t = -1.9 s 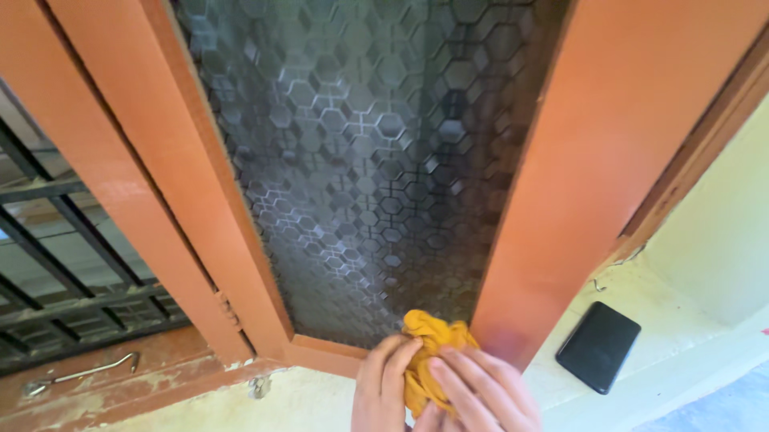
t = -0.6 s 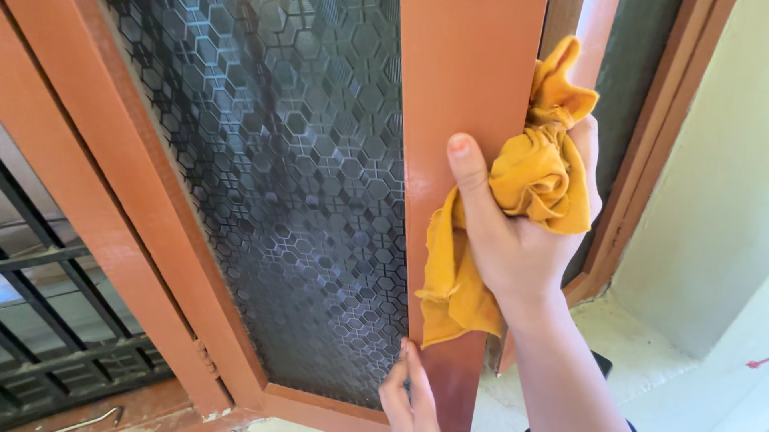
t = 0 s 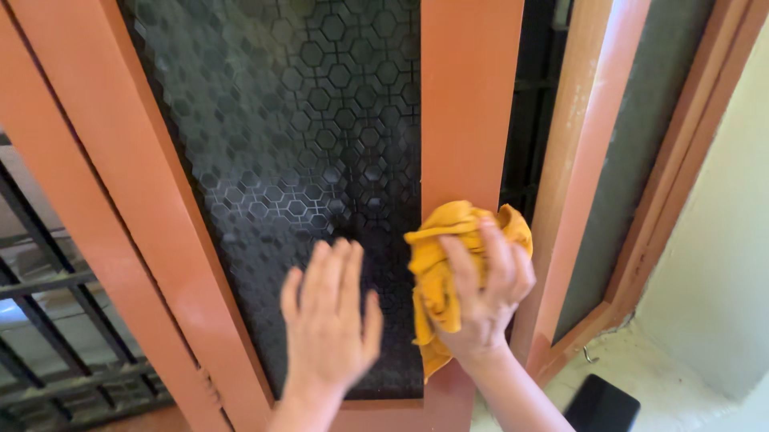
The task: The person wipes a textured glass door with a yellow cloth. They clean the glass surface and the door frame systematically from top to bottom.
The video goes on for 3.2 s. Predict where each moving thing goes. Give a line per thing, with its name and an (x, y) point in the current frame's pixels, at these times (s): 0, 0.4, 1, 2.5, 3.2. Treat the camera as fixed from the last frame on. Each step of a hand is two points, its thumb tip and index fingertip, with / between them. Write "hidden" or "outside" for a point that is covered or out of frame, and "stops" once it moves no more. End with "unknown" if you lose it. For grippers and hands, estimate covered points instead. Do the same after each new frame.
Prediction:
yellow cloth: (457, 264) (392, 218) (294, 44) (277, 44) outside
orange-framed textured glass door panel: (312, 156) (306, 126) (307, 116) stops
left hand: (369, 294)/(353, 248) (326, 194)/(309, 140) (290, 179)/(268, 160) (239, 74)/(220, 1) outside
right hand: (426, 269)/(449, 235) (346, 214)/(385, 160) (231, 7)/outside (258, 84)/(243, 53) outside

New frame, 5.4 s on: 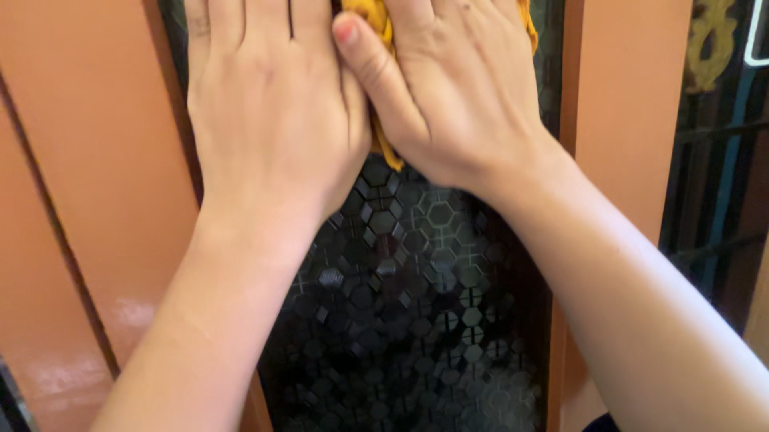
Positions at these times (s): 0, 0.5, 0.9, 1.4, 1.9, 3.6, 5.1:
yellow cloth: hidden (416, 126) (369, 125) (300, 123) outside (104, 96) (209, 310)
left hand: (350, 41)/outside (380, 183)/(334, 72) (376, 77)/outside (328, 234)/(190, 103) (263, 178)/(92, 76) outside (144, 395)/(92, 298)

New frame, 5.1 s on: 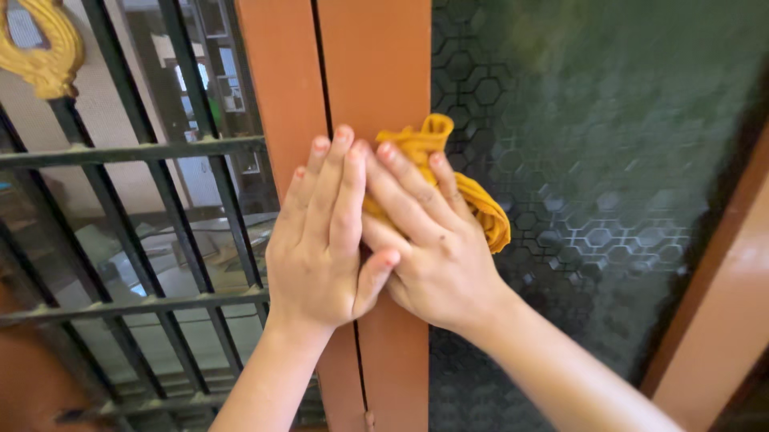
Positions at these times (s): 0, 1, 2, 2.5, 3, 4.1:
yellow cloth: (430, 186) outside outside outside outside (575, 12)
left hand: (398, 242)/(357, 150) (447, 68)/outside (474, 57)/outside outside outside (514, 23)/outside
right hand: (371, 243)/(351, 192) (476, 13)/outside (513, 46)/(518, 41) outside outside (516, 44)/(518, 24)

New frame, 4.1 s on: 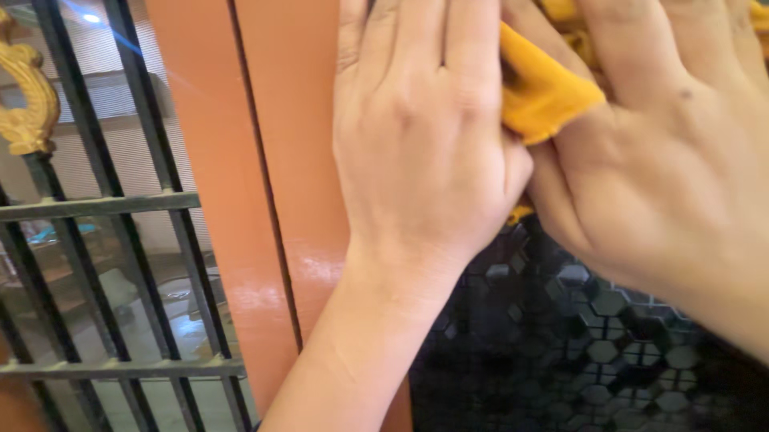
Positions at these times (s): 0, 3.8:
yellow cloth: (577, 66) outside
left hand: (499, 82)/outside (694, 20)/outside
right hand: (499, 107)/(503, 82) outside

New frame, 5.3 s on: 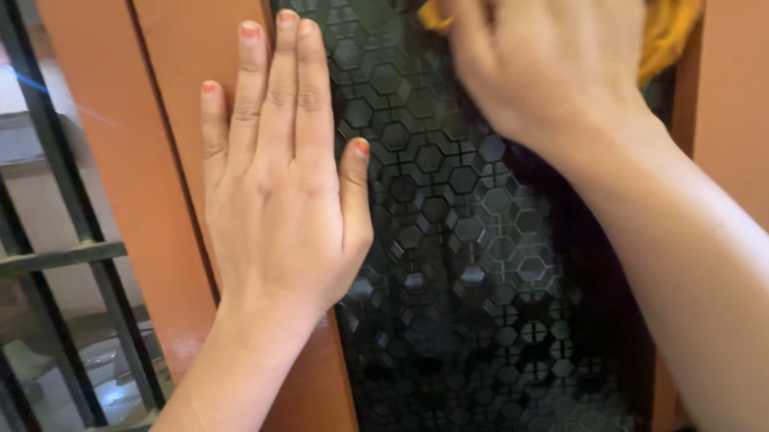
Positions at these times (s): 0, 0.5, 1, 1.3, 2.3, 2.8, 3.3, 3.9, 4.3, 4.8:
yellow cloth: hidden (436, 88) (504, 105) (544, 115) hidden hidden outside (558, 37) outside outside
left hand: (359, 140)/(298, 25) (360, 123)/(296, 27) (352, 131)/(301, 25) (405, 144)/(335, 25) unknown

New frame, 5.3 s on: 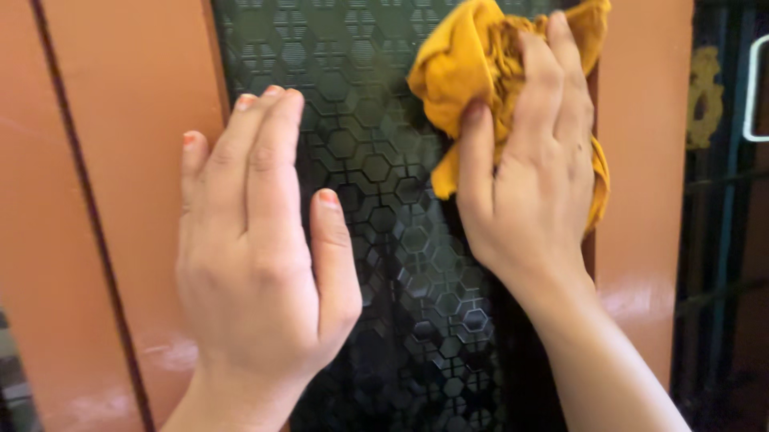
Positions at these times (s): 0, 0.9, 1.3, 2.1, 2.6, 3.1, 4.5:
yellow cloth: (505, 102) (321, 223) (360, 323) outside (500, 329) (443, 373) (429, 314)
left hand: (327, 188)/(288, 91) (318, 274)/(286, 207) (346, 418)/(315, 330) outside (480, 382)/(478, 299) outside/(410, 358) (430, 382)/(387, 298)
right hand: (482, 110)/(538, 47) (288, 258)/(281, 186) (334, 383)/(320, 308) outside (469, 363)/(528, 324) (439, 412)/(475, 341) (431, 361)/(474, 283)

